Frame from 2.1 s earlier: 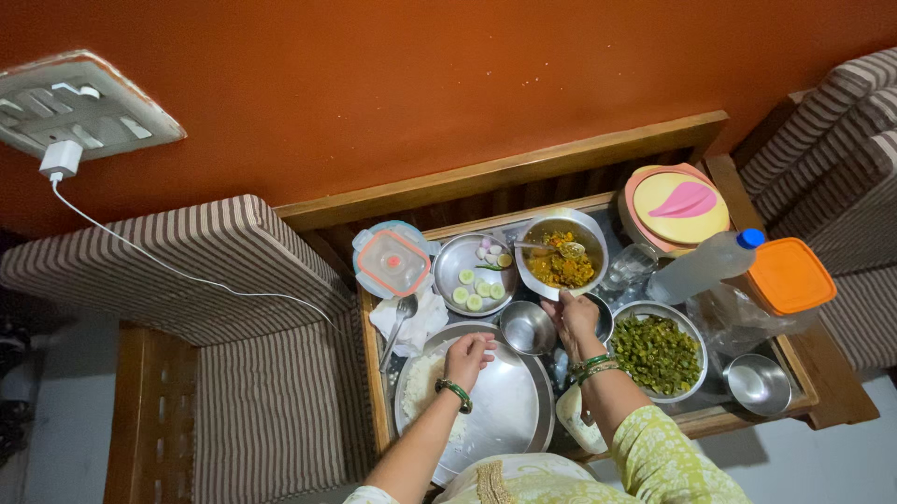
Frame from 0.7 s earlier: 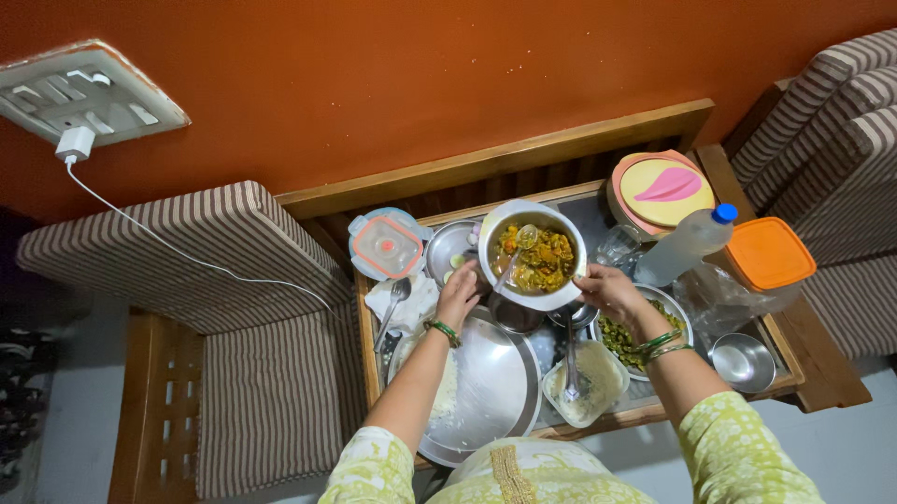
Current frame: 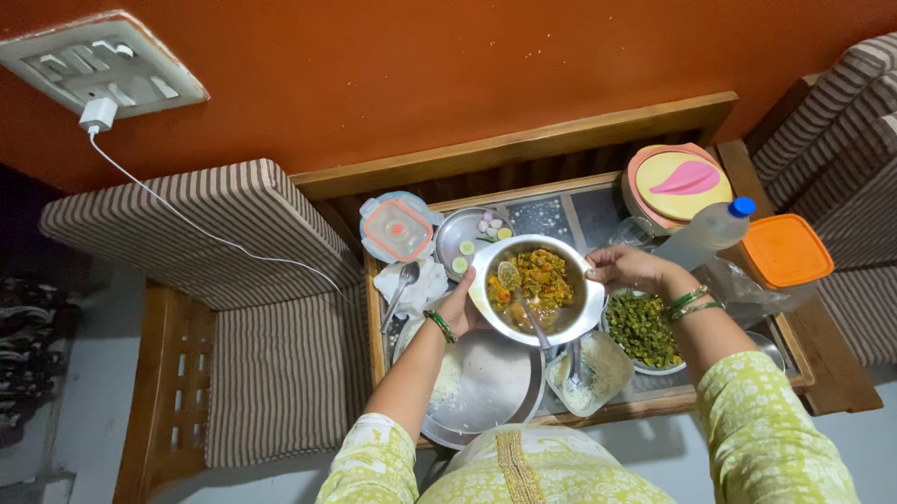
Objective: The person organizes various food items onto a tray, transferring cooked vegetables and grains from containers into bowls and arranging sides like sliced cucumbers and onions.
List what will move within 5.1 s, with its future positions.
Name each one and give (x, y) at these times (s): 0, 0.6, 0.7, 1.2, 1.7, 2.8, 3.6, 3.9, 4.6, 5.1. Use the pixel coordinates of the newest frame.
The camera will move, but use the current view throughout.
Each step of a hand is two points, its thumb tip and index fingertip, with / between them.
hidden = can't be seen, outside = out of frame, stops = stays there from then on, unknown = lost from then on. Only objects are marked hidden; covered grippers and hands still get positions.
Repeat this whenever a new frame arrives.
steel pot of yellow curry: (535, 290) (527, 284) (523, 281) (519, 281) (525, 283) (525, 281) (526, 286) (527, 285) (532, 282) (533, 276)
steel curry spoon: (523, 302) (523, 302) (523, 302) (510, 295) (542, 277) (541, 298) (535, 259) (540, 277) (544, 271) (545, 295)
left hand: (468, 268)/(498, 277) (474, 280)/(496, 284) (472, 281)/(493, 285) (471, 288)/(493, 286) (478, 288)/(497, 288) (477, 289)/(495, 287) (482, 294)/(496, 292) stops
right hand: (588, 276)/(581, 278) (570, 245)/(573, 228) (583, 245)/(592, 244) (540, 301)/(537, 293) (566, 295)/(568, 283) (583, 310)/(569, 294) (569, 288)/(553, 266) (579, 302)/(565, 284) (561, 297)/(551, 272) (587, 305)/(571, 294)

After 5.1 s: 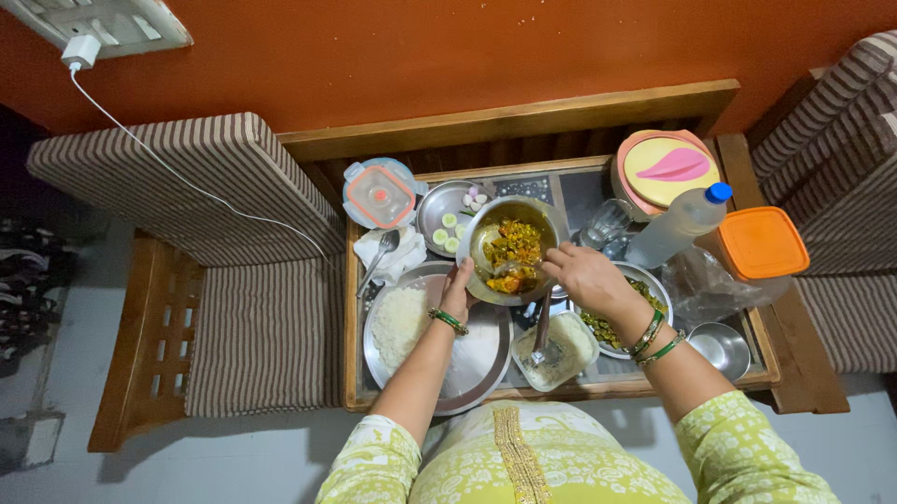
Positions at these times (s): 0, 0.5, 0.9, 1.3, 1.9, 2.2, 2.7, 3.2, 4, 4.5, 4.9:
steel pot of yellow curry: (514, 249) (508, 249) (477, 236) (455, 233) (464, 242) (451, 240) (446, 240) (448, 240) (440, 238) (469, 238) (480, 233)
steel curry spoon: (523, 267) (515, 252) (496, 238) (495, 248) (468, 272) (457, 256) (457, 256) (457, 256) (457, 256) (472, 256) (482, 249)
dark steel bowl: (540, 263) (540, 263) (540, 263) (540, 263) (540, 263) (541, 254) (553, 254) (551, 239) stops
left hand: (468, 260)/(475, 252) (467, 266)/(471, 254) (442, 255)/(445, 245) (418, 253)/(433, 247) (415, 257)/(439, 253) (406, 259)/(427, 253) (400, 260)/(423, 254) (403, 260)/(424, 255) (398, 257)/(416, 253) (434, 260)/(438, 248) (450, 254)/(448, 235)
right hand: (560, 278)/(545, 266) (559, 272)/(541, 255) (544, 261)/(525, 244) (518, 271)/(508, 269) (491, 273)/(503, 275) (534, 282)/(541, 269) (550, 282)/(547, 277) (502, 298)/(501, 281) (514, 293)/(507, 278) (506, 247)/(517, 253) (498, 254)/(502, 249)

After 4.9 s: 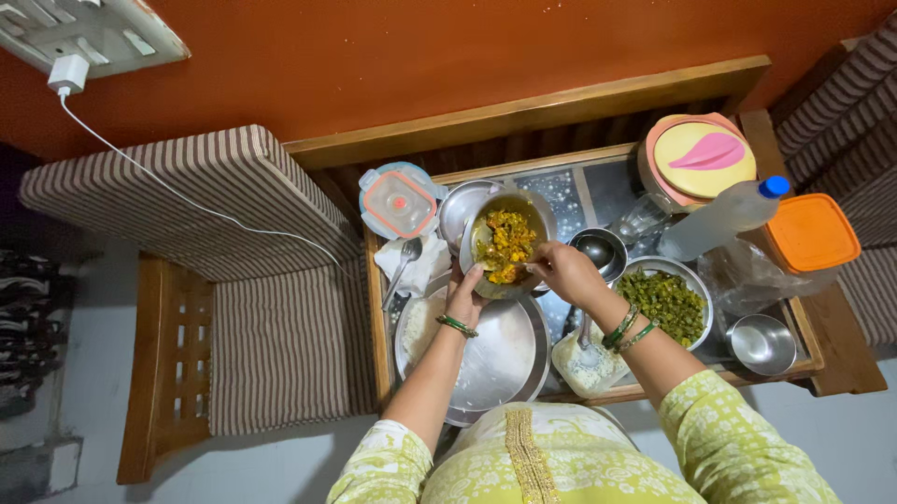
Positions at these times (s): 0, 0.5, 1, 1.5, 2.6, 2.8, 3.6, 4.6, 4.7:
steel pot of yellow curry: (507, 244) (514, 241) (517, 240) (516, 238) (504, 234) (503, 235) (510, 236) (496, 230) (496, 230)
steel curry spoon: (514, 263) (521, 245) (535, 251) (537, 251) (551, 264) (551, 267) (540, 237) (552, 263) (551, 265)
left hand: (478, 268)/(472, 246) (489, 265)/(476, 239) (490, 266)/(479, 242) (494, 261)/(476, 236) (484, 260)/(465, 236) (483, 261)/(468, 235) (489, 262)/(472, 234) (478, 258)/(459, 232) (477, 259)/(459, 233)
right hand: (531, 267)/(534, 261) (572, 267)/(548, 246) (574, 262)/(547, 250) (574, 261)/(552, 250) (590, 282)/(567, 259) (592, 286)/(571, 264) (572, 250)/(553, 238) (587, 283)/(570, 262) (587, 285)/(570, 266)

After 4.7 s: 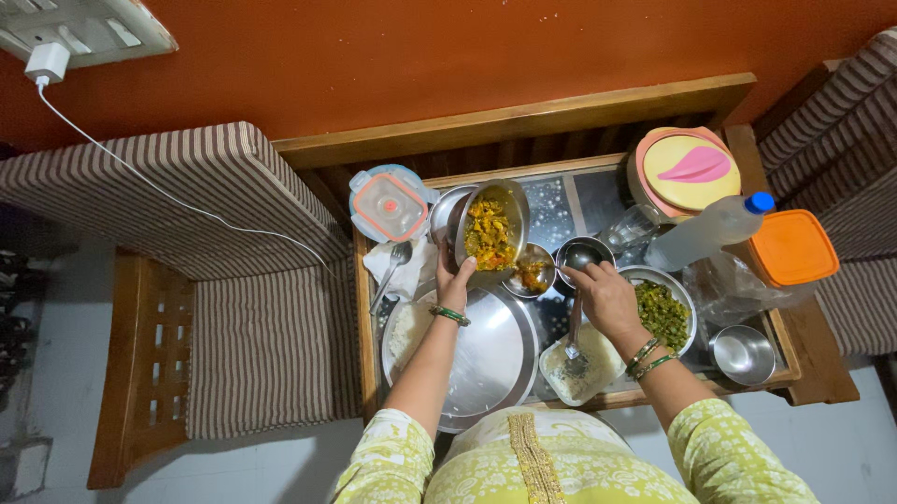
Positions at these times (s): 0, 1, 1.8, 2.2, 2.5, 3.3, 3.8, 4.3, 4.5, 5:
steel pot of yellow curry: (491, 231) (506, 242) (508, 235) (507, 235) (505, 236) (520, 244) stops
steel curry spoon: (547, 267) (535, 252) (540, 244) (550, 260) (552, 263) (540, 216) (542, 247) (539, 229) (540, 241) (548, 238)
left hand: (472, 259)/(453, 233) (482, 268)/(468, 238) (489, 262)/(467, 230) (488, 262)/(465, 232) (487, 263)/(465, 231) (493, 269)/(475, 234) stops
right hand: (581, 288)/(565, 268) (574, 272)/(555, 253) (572, 267)/(560, 249) (582, 279)/(569, 261) (589, 288)/(573, 267) (572, 245)/(549, 217) (573, 263)/(556, 245) (572, 247)/(550, 227) (572, 259)/(551, 239) (573, 252)/(558, 238)

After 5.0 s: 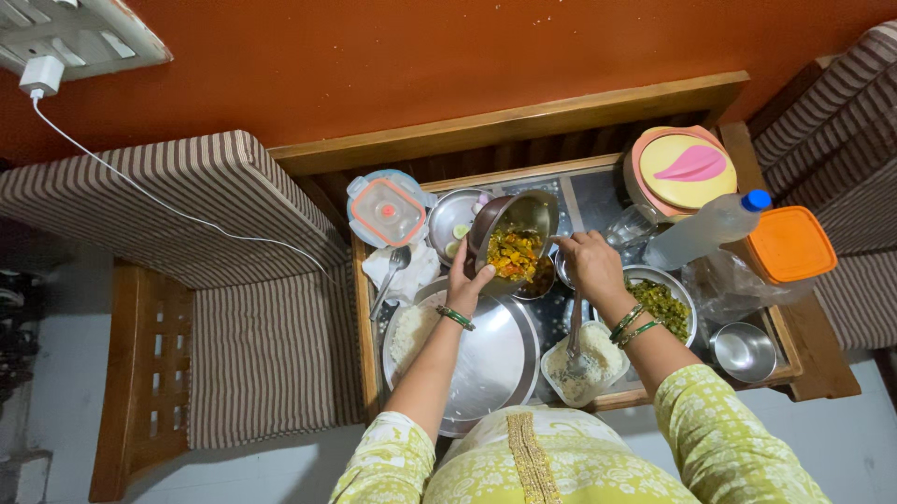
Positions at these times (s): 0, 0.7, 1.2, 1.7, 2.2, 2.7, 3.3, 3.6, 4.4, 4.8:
steel pot of yellow curry: (514, 242) (512, 240) (508, 239) (504, 241) (501, 238) (510, 241) (511, 239) (511, 237) (498, 232) (493, 230)
steel curry spoon: (544, 239) (547, 250) (548, 264) (550, 272) (549, 271) (536, 241) (539, 249) (540, 252) (551, 273) (546, 284)
left hand: (491, 267)/(471, 233) (494, 268)/(473, 229) (491, 268)/(469, 230) (487, 268)/(464, 231) (484, 269)/(461, 232) (489, 269)/(469, 231) (492, 265)/(470, 227) (492, 266)/(470, 228) (484, 263)/(459, 230) (474, 261)/(452, 234)
right hand: (569, 253)/(553, 239) (572, 269)/(562, 255) (585, 286)/(571, 269) (586, 298)/(573, 279) (581, 292)/(572, 277) (565, 259)/(550, 245) (568, 266)/(553, 248) (574, 273)/(558, 256) (586, 299)/(571, 282) (580, 306)/(565, 290)

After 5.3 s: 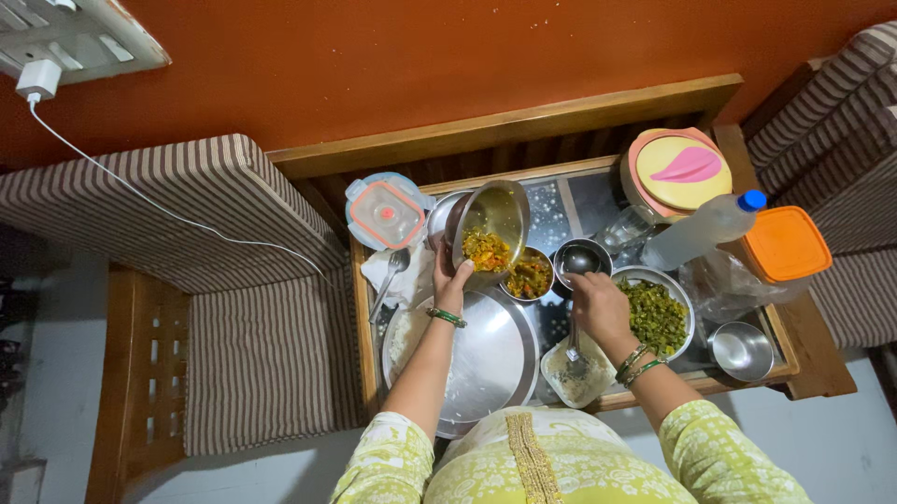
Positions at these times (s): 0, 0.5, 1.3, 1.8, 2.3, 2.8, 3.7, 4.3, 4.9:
steel curry spoon: (549, 273) (526, 245) (532, 258) (528, 251) (529, 256) (543, 270) (542, 275) (541, 279) (536, 281)
left hand: (468, 263)/(450, 235) (479, 267)/(461, 236) (483, 263)/(459, 229) (484, 264)/(462, 232) (486, 266)/(463, 231) (475, 265)/(451, 235) (455, 258)/(434, 232) stops
right hand: (577, 291)/(566, 278) (557, 267)/(537, 247) (577, 283)/(553, 262) (561, 278)/(543, 256) (567, 278)/(545, 256) (579, 294)/(565, 281) (571, 291)/(557, 279) (569, 294)/(558, 283) (568, 306)/(553, 287)

